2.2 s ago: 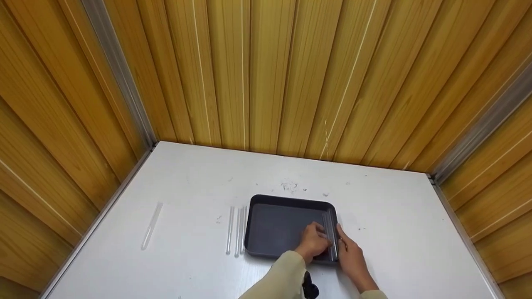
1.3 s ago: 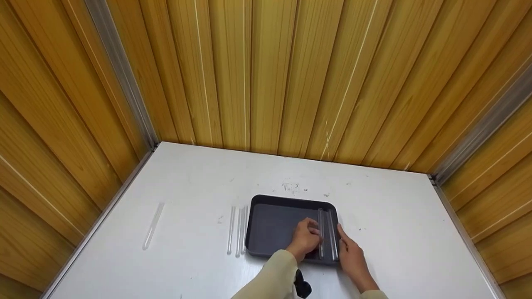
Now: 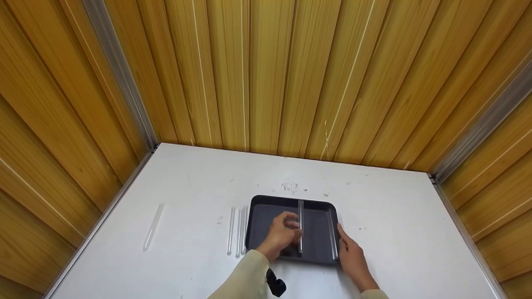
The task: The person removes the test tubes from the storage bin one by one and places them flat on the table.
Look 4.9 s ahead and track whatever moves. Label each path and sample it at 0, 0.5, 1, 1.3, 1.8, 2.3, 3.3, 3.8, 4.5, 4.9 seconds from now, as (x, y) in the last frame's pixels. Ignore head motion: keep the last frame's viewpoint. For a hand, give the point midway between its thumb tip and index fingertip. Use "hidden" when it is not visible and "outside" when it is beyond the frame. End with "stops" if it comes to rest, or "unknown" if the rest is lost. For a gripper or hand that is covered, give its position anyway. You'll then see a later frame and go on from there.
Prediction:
clear glass test tube: (301, 226) (289, 224) (277, 221) (266, 220) (250, 219) (238, 221) (222, 226) (228, 227) (223, 227) (223, 227)
left hand: (305, 228) (293, 225) (281, 223) (270, 221) (254, 220) (241, 223) (225, 226) (226, 226) (233, 219) (244, 218)

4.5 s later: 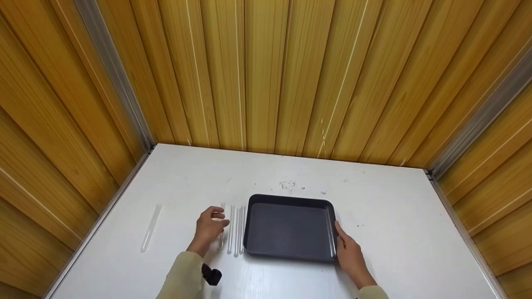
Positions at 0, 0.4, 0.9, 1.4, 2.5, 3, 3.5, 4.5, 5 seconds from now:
left hand: (231, 219) (242, 217) (254, 215) (264, 215) (283, 221) (291, 224) (299, 228) (319, 236) (327, 236)

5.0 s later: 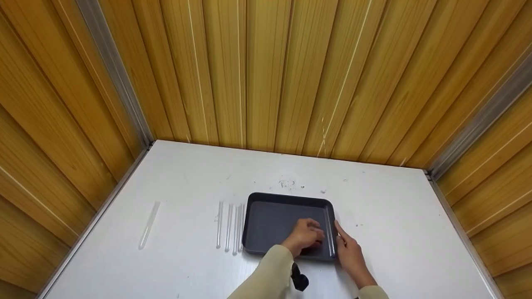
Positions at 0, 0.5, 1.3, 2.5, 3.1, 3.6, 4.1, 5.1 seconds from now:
clear glass test tube: (329, 232) (329, 232) (331, 230) (318, 228) (310, 226) (297, 225) (290, 225) (255, 221)
left hand: (327, 235) (331, 235) (335, 237) (324, 235) (314, 233) (302, 232) (295, 232) (260, 225)

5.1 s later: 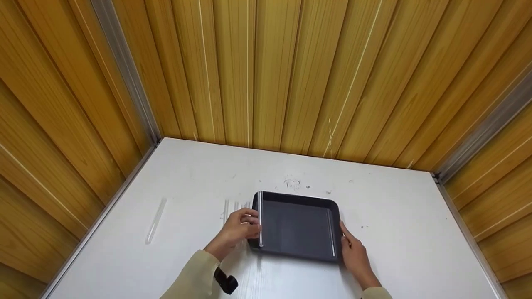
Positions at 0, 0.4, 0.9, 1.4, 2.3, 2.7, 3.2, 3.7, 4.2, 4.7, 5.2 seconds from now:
clear glass test tube: (260, 219) (249, 217) (236, 216) (224, 218) (219, 222) stops
left hand: (265, 223) (254, 222) (240, 222) (228, 223) (221, 224) (223, 221) (234, 217) (247, 216) (260, 218) (272, 220) (281, 223)

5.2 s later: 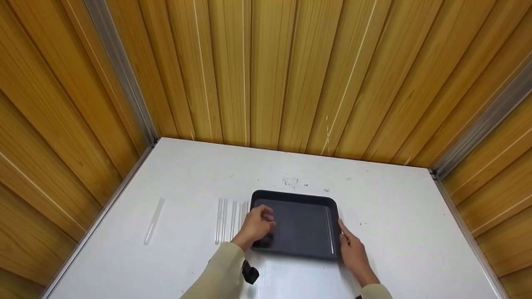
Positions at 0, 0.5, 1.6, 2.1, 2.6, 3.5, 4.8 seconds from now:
left hand: (279, 221) (285, 225) (301, 230) (306, 231) (314, 234) (327, 236) (337, 238)

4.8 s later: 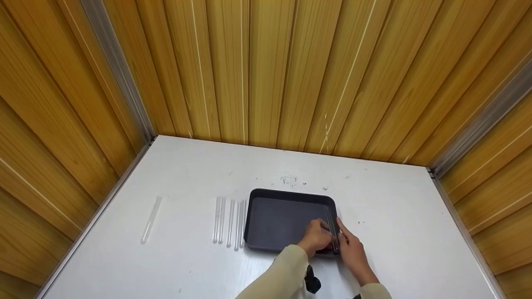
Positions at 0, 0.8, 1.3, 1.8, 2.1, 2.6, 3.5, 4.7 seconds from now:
clear glass test tube: (332, 229) (329, 228) (325, 226) (321, 225) (318, 224) (310, 224) (294, 222) (266, 218)
left hand: (336, 236) (333, 235) (330, 234) (326, 233) (323, 234) (314, 233) (298, 231) (269, 227)

